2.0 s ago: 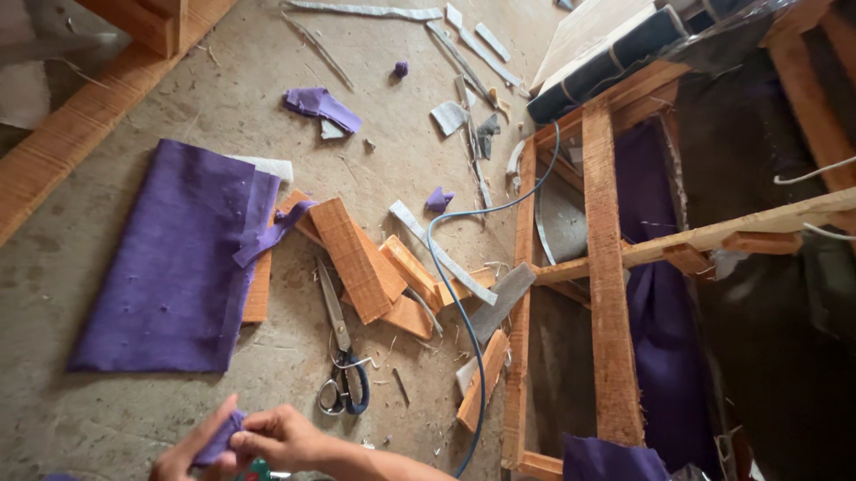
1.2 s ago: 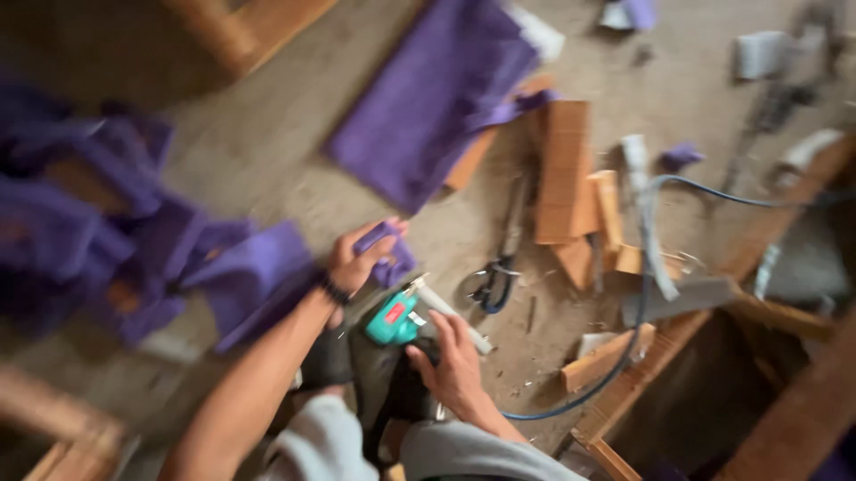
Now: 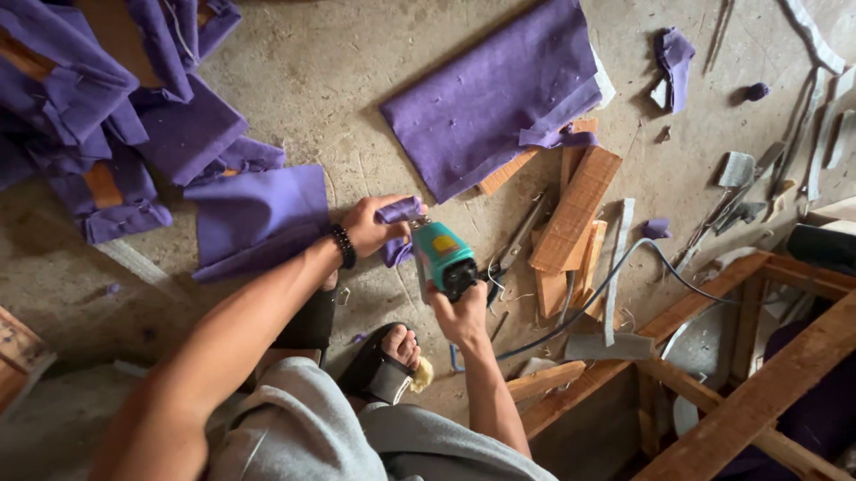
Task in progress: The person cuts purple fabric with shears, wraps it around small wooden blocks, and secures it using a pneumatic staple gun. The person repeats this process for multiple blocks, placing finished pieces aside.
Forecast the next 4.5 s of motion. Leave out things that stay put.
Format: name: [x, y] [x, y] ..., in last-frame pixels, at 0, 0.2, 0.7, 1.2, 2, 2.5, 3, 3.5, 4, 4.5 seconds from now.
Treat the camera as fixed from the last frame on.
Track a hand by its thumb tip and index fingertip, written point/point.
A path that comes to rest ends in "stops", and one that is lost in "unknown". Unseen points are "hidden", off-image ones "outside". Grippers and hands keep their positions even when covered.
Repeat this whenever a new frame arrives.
small wooden block wrapped in purple fabric: [399, 227] [396, 219] [402, 218] [394, 223] [392, 251] stops
teal pneumatic staple gun: [444, 257] [457, 258] [435, 256] [408, 246] [427, 265] [454, 271] outside stops
left hand: [417, 228]/[420, 200] [401, 226]/[398, 164] [387, 204]/[394, 193] [375, 242]/[376, 176] [341, 213]/[352, 170] [333, 220]/[338, 183] unknown
right hand: [435, 290]/[435, 287] [447, 288]/[443, 281] [435, 281]/[432, 286] [419, 272]/[425, 278] [423, 292]/[436, 295] [424, 297]/[433, 272] [823, 318]/[801, 297] outside outside [638, 304]/[654, 295]

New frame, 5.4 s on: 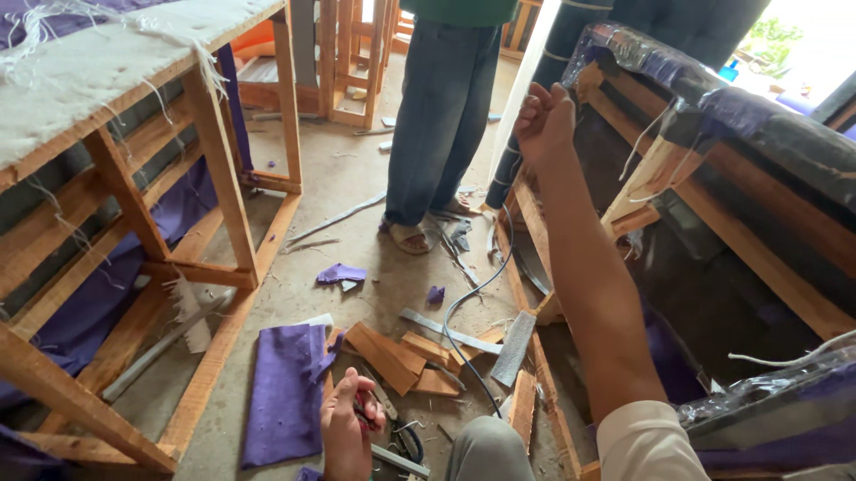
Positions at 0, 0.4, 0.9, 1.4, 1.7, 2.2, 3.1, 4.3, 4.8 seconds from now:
small pink cutter: [364, 404] [359, 408] [361, 393] [338, 403] [334, 411] [331, 418] stops
small blue and silver blade pack: hidden hidden hidden [367, 368] [363, 382] [360, 395] [364, 395] [498, 152] [540, 89]
left hand: [347, 374]/[368, 388] [341, 375]/[360, 389] [347, 360]/[361, 376] [363, 382]/[355, 359] [357, 391]/[353, 382] [360, 404]/[358, 397] stops
right hand: [553, 85]/[535, 89] [561, 77]/[524, 80] [495, 150]/[488, 158] [380, 369]/[375, 376] [377, 384]/[371, 378] [371, 399]/[364, 384] [371, 409]/[366, 390] [501, 157]/[500, 152] [529, 96]/[531, 104]

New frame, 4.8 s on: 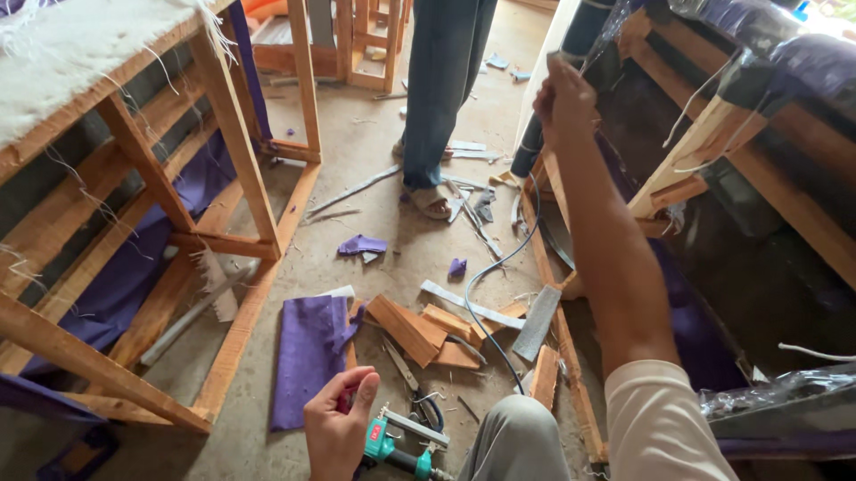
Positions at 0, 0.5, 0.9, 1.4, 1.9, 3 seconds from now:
right hand: [552, 67]/[553, 76] [564, 61]/[564, 56] [568, 60]/[567, 58] [577, 59]/[581, 65] [572, 59]/[570, 61] [635, 29]/[617, 37]

